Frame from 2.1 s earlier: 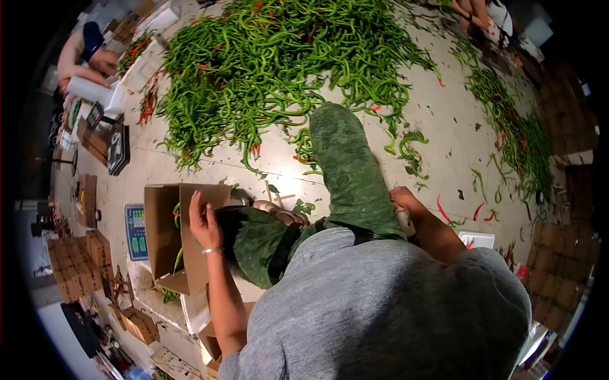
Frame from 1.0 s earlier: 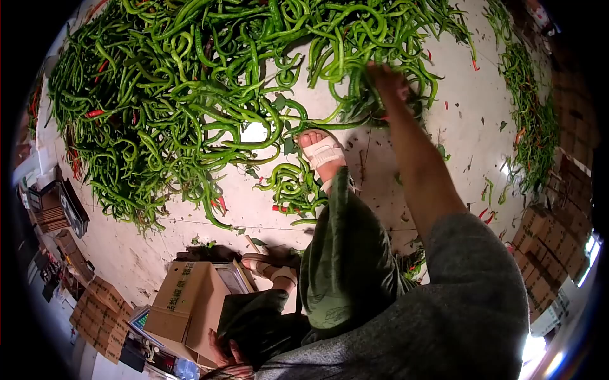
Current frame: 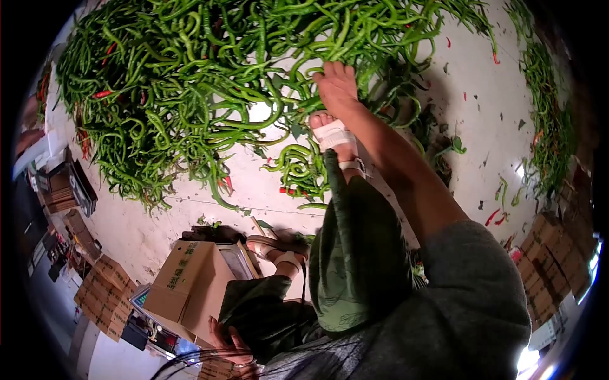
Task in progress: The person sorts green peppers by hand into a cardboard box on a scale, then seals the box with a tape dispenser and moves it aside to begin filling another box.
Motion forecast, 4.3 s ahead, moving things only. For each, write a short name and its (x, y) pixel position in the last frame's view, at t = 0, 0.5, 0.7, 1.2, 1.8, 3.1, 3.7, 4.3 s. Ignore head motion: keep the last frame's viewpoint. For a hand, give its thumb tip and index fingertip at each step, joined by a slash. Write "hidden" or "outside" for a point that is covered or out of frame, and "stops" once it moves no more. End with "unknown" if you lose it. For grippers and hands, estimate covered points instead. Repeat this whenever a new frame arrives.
small heap of curly pepper scraps: (301, 170) (301, 170) (301, 170) (301, 170) (301, 170) (301, 170) (315, 176) (434, 178)
long dark green pepper: hidden (340, 62) (331, 77) (376, 93) (378, 66) hidden hidden hidden
few small green peppers: hidden hidden (274, 173) (285, 179) (261, 215) (314, 211) hidden hidden
left hand: (230, 328)/(209, 319) (262, 232)/(257, 218) (267, 189)/(266, 178) (283, 171)/(282, 167) (267, 212)/(266, 204) (315, 210)/(314, 210) (327, 182)/(307, 165) (337, 202)/(333, 198)
right hand: (325, 85)/(320, 79) (345, 47)/(340, 44) (341, 59)/(335, 54) (392, 82)/(376, 71) (393, 35)/(372, 34) (327, 174)/(327, 164) (318, 157)/(313, 148) (379, 211)/(373, 199)

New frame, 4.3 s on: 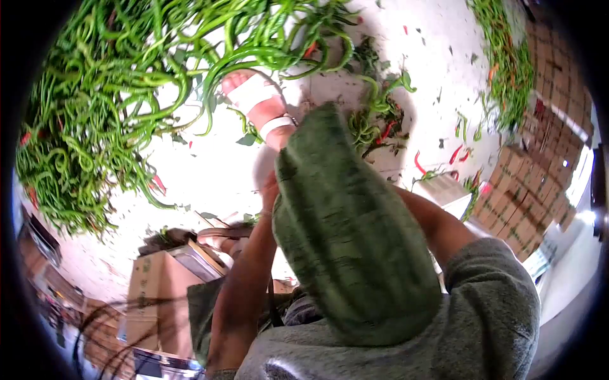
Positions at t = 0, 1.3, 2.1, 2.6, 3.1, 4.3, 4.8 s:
handful of curved green peppers: hidden hidden hidden (304, 29) (339, 35) (251, 122) (251, 123)
left hand: (275, 172)/(271, 168) (229, 185)/(232, 175) (208, 161)/(212, 151) (205, 139)/(214, 130) (232, 111)/(233, 94) (204, 118)/(214, 114) (209, 118)/(216, 113)
right hand: (324, 172)/(313, 159) (432, 98)/(432, 98) (358, 51)/(359, 45) (297, 37)/(318, 30) (332, 44)/(334, 35) (350, 53)/(357, 45) (337, 72)/(350, 67)

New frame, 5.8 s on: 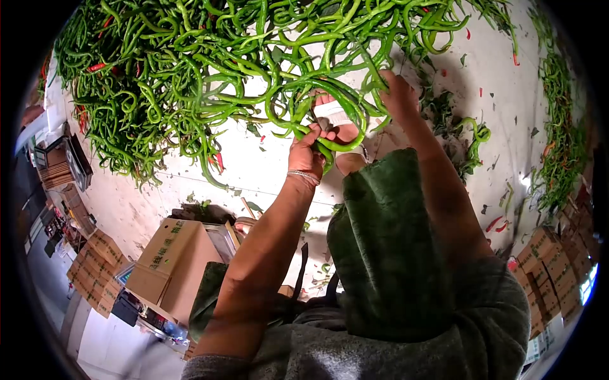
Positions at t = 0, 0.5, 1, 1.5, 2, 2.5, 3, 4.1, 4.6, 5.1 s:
handful of curved green peppers: (330, 125) (338, 108) (270, 103) (104, 289) (148, 318) hidden hidden hidden hidden hidden
thin green pepper: hidden hidden hidden hidden hidden (376, 80) (501, 129) (482, 176) stops
large bunch of green peppers: hidden hidden hidden hidden hidden hidden hidden (312, 139) (336, 94) (342, 85)
left hand: (316, 127)/(317, 125) (346, 110)/(348, 105) (305, 122)/(295, 93) (105, 324)/(90, 289) (162, 336)/(163, 329) (166, 316)/(168, 308) (134, 291)/(122, 285) (302, 124)/(308, 117) (299, 82)/(312, 78) (311, 75)/(323, 65)
right hand: (384, 91)/(384, 71) (348, 108)/(349, 89) (307, 162)/(301, 84) (412, 64)/(411, 52) (350, 95)/(351, 91) (354, 108)/(358, 98) (489, 149)/(495, 148) (370, 91)/(377, 74) (376, 102)/(382, 86) (388, 89)/(387, 80)

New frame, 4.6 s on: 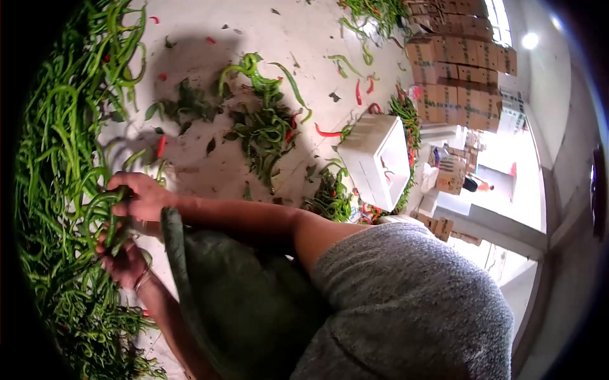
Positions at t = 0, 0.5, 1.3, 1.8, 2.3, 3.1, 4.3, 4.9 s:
large bunch of green peppers: (109, 233) (96, 243) (97, 250) (94, 253) (119, 291) (125, 329) (110, 306) (95, 190)
left hand: (97, 248)/(99, 233) (85, 262)/(82, 243) (80, 264)/(81, 248) (108, 263)/(102, 262) (111, 284)/(102, 255) (118, 328)/(110, 318) (104, 289)/(97, 277) (81, 207)/(76, 206)
right hand: (118, 216)/(112, 194) (105, 210)/(107, 190) (116, 225)/(109, 208) (107, 209)/(103, 196) (117, 273)/(109, 271) (64, 159)/(73, 112) (120, 150)/(125, 120) (111, 185)/(106, 162)

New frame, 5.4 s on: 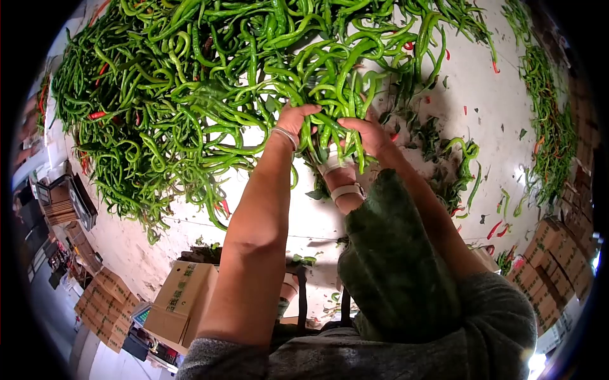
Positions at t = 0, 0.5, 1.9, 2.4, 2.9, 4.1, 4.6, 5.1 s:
open cardboard box of peppers: (180, 304) (180, 304) (180, 304) (180, 304) (180, 304) (180, 304) (208, 321) (206, 340)
large bunch of green peppers: (328, 104) (221, 323) outside outside outside stops
left hand: (319, 106)/(309, 102) (250, 215)/(223, 137) outside (201, 364)/(189, 358) (217, 368)/(213, 362) (195, 365)/(186, 361) (239, 363)/(236, 359) (243, 363)/(239, 362)
right hand: (344, 121)/(349, 96) (312, 246)/(302, 125) outside outside/(175, 379) outside/(169, 362) (215, 343)/(214, 311) (211, 346)/(209, 316) (218, 346)/(213, 312)

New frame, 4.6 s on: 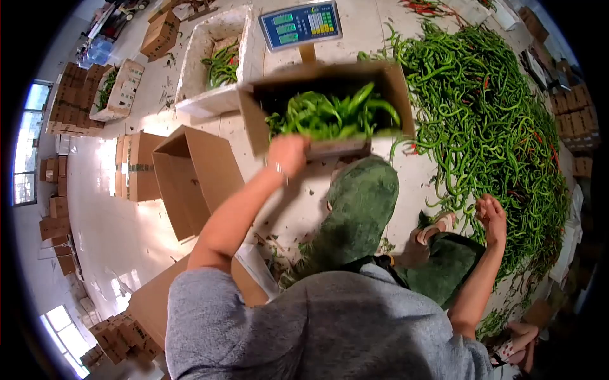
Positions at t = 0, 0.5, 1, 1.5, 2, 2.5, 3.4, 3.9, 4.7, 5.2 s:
open cardboard box of peppers: (325, 109) (323, 105) (326, 96) stops
long green peppers: hidden hidden hidden hidden hidden (472, 150) (433, 125) (485, 142) (499, 154) (422, 83)
left hand: (301, 150)/(307, 147) (303, 158)/(307, 152) (288, 155)/(282, 154) (278, 131)/(279, 129) (273, 91)/(272, 86) (471, 97)/(469, 90) (427, 87)/(427, 83) (407, 75)/(406, 70) (422, 80)/(460, 93) (425, 77)/(428, 70)
right hand: (490, 198)/(486, 194) (490, 202)/(488, 198) (489, 202)/(487, 199) (487, 205)/(484, 201) (487, 204)/(485, 199) (501, 177)/(500, 169) (434, 141)/(433, 134) (488, 170)/(484, 161) (499, 180)/(502, 171) (484, 178)/(487, 165)

